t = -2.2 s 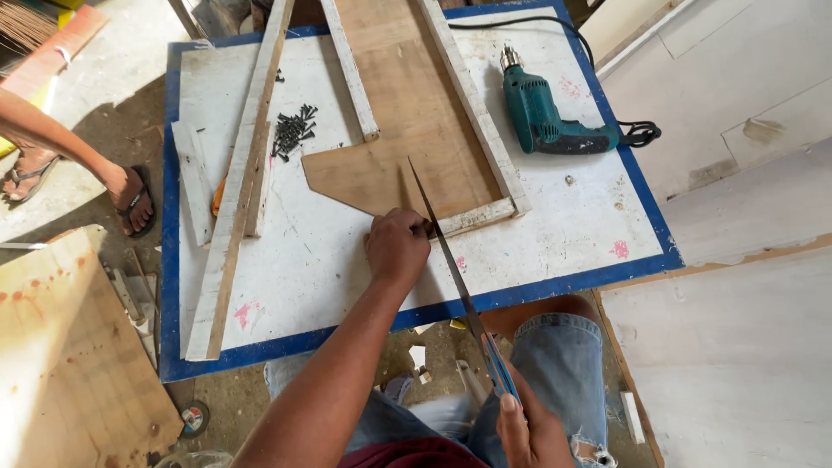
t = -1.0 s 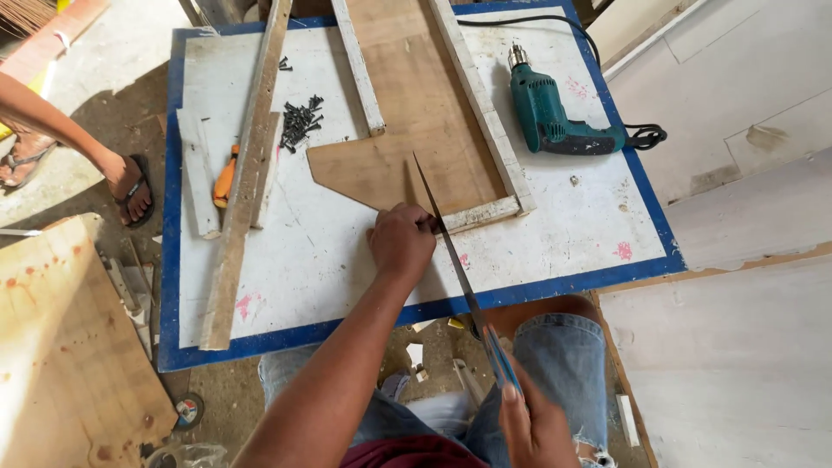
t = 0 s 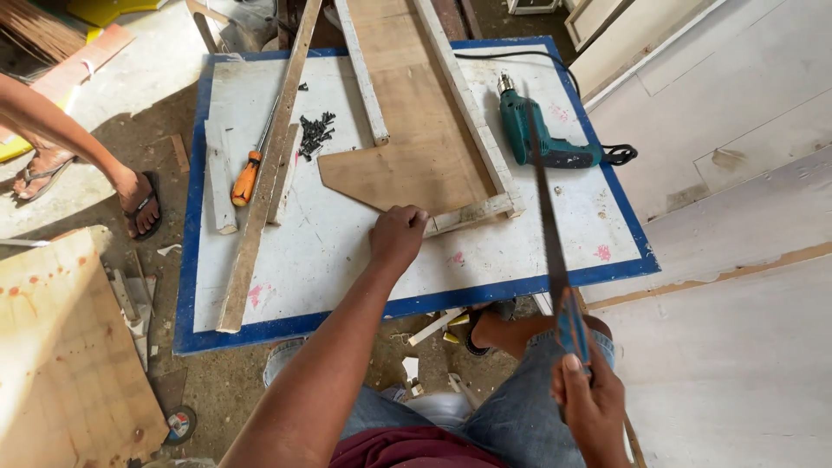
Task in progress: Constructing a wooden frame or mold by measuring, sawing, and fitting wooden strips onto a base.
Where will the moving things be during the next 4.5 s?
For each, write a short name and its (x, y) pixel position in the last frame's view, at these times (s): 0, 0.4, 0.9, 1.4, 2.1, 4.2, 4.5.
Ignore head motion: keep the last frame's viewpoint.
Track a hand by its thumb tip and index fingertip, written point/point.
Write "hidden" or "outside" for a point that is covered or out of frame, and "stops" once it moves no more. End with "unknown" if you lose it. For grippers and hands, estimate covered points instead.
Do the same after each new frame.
hand saw with blue handle: (556, 260) (547, 233) (516, 223) (524, 237) (526, 242) hidden hidden
short wooden strip with nail: (465, 214) (468, 219) (424, 207) (253, 178) (295, 227) (370, 159) (379, 200)
long wooden strip: (274, 153) (274, 153) (274, 153) (277, 109) (339, 123) (430, 165) (428, 170)
left hand: (422, 213)/(428, 221) (439, 239)/(434, 215) (394, 230)/(386, 209) (274, 234)/(225, 218) (310, 266)/(284, 252) (376, 210)/(352, 189) (438, 268)/(413, 207)
right hand: (570, 354)/(568, 320) (566, 325)/(579, 288) (544, 286)/(549, 257) (545, 297)/(552, 270) (547, 302)/(539, 306) unknown

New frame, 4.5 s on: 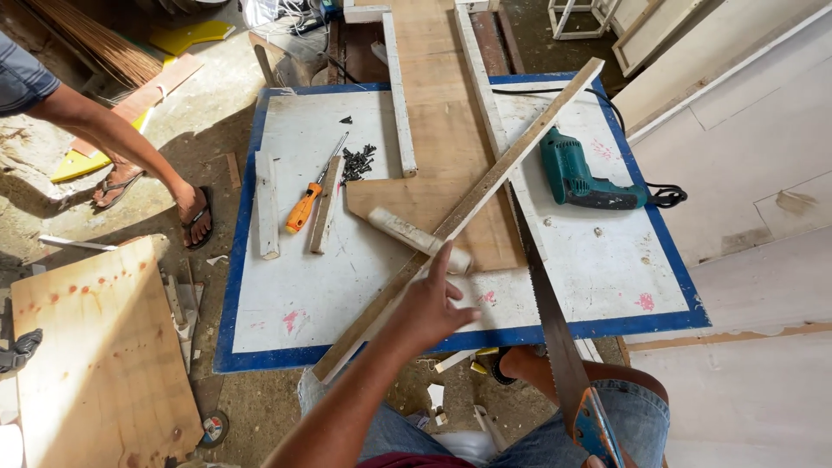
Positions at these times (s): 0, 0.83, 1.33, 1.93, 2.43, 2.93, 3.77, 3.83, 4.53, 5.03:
short wooden strip with nail: (416, 238) (434, 241) (463, 269) (483, 263) (514, 264) (278, 189) (422, 272) (426, 275) (455, 282) (463, 282)
long wooden strip: (465, 211) (478, 198) (472, 235) (472, 227) (481, 231) (485, 221) stops
short white wooden strip: (266, 204) (266, 204) (266, 204) (266, 204) (266, 204) (254, 189) (453, 271) (459, 275) (451, 243) (451, 243)
left hand: (470, 310)/(449, 246) (422, 263)/(409, 240) (457, 298)/(441, 277) (474, 295)/(453, 294) (514, 289)/(483, 288) (287, 225)/(263, 220) (455, 310)/(436, 294) (458, 311)/(442, 298) (461, 319)/(435, 309) (474, 325)/(444, 307)

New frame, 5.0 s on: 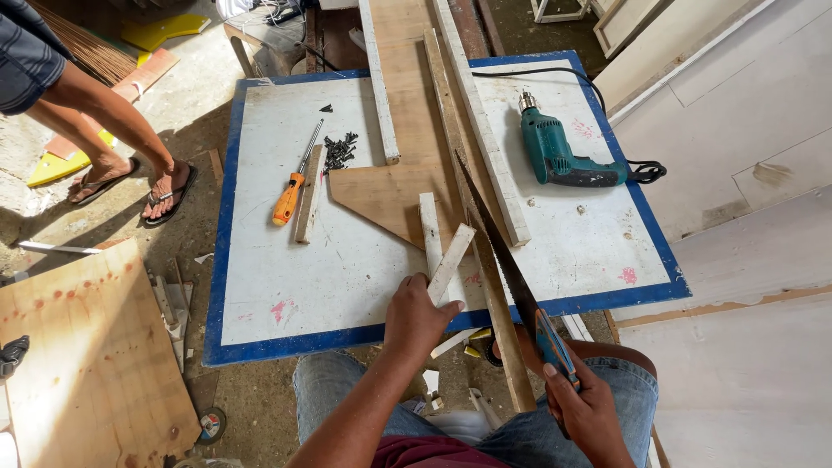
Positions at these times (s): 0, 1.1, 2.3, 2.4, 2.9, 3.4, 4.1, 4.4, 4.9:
hand saw with blue handle: (523, 294) (549, 288) (533, 287) (539, 283) (544, 283) (530, 304) (531, 314) (528, 317) (529, 300)
short wooden strip with nail: (449, 264) (496, 241) (503, 238) (502, 239) (499, 243) (502, 240) (499, 237) (502, 239) (499, 225)
left hand: (461, 305)/(430, 289) (480, 255)/(479, 241) (517, 244)/(482, 228) (517, 250)/(481, 228) (491, 255)/(482, 239) (490, 256)/(477, 244) (492, 250)/(474, 239) (487, 221)/(470, 224) (474, 209)/(464, 199)
right hand: (549, 368)/(548, 337) (569, 393)/(579, 348) (509, 391)/(563, 336) (516, 389)/(570, 335) (563, 387)/(579, 344) (577, 398)/(565, 359) (571, 424)/(574, 375) (556, 427)/(578, 386) (556, 404)/(572, 363)

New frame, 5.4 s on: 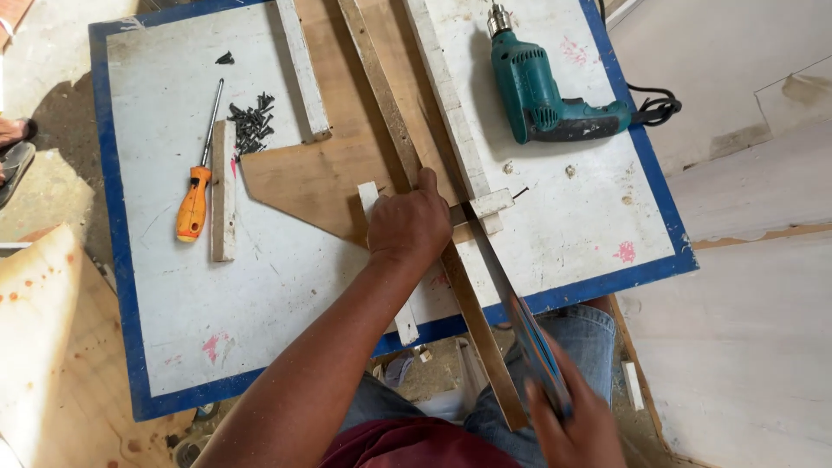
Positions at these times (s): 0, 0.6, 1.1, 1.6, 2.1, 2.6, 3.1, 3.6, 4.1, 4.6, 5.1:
hand saw with blue handle: (502, 276) (499, 275) (506, 292) (497, 295) (511, 307) (511, 284) (515, 300) (465, 184) (471, 194) (502, 264) (534, 310)
left hand: (433, 199)/(424, 181) (430, 201)/(425, 180) (426, 196)/(422, 184) (427, 195)/(418, 172) (431, 192)/(418, 177) (434, 177)/(413, 157) (465, 217)/(443, 201) (455, 216)/(441, 207) (463, 224)/(445, 215) (463, 223)/(447, 207) (453, 220)/(446, 207)
right hand: (530, 382)/(538, 328) (526, 375)/(539, 323) (536, 412)/(552, 359) (513, 414)/(528, 357) (547, 442)/(572, 383) (554, 402)/(560, 344) (549, 423)/(567, 364) (496, 284)/(502, 238) (503, 306)/(507, 261) (529, 367)/(542, 325) (579, 378)/(568, 378)

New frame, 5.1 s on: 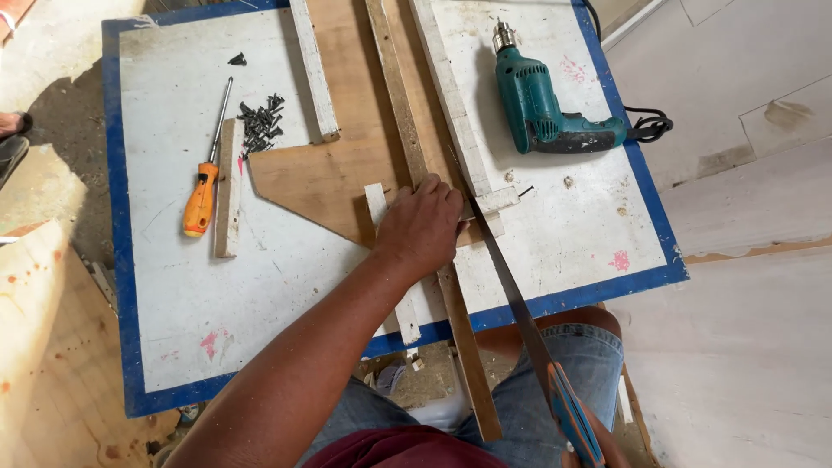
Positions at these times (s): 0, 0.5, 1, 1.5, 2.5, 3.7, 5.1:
hand saw with blue handle: (526, 319) (471, 195) (510, 301) (474, 218) (512, 296) (511, 312) (436, 98)
short wooden strip with nail: (481, 204) (481, 211) (475, 212) (476, 214) (475, 212) (469, 219) (461, 219)
right hand: (571, 386)/(559, 387) (501, 288)/(506, 245) (530, 386)/(540, 337) (501, 320)/(508, 277) (542, 403)/(557, 360) (548, 419)/(559, 375) (484, 194)/(475, 149)

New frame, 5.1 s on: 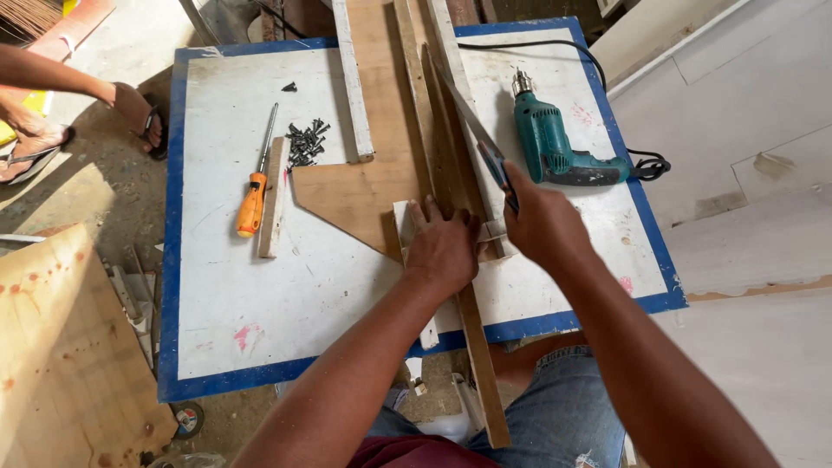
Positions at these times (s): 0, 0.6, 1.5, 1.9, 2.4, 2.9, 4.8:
hand saw with blue handle: (473, 124) (485, 130) (534, 320) (522, 297) (488, 214) (496, 231) (533, 329)
left hand: (479, 248)/(473, 216) (475, 253)/(475, 221) (468, 251)/(466, 226) (463, 252)/(465, 228) (462, 248)/(459, 233) (461, 250)/(463, 227) (463, 253)/(467, 231)
right hand: (510, 208)/(504, 168) (520, 216)/(518, 174) (543, 388)/(551, 347) (549, 397)/(560, 352) (518, 311)/(521, 277) (520, 325)/(521, 293) (569, 446)/(588, 406)

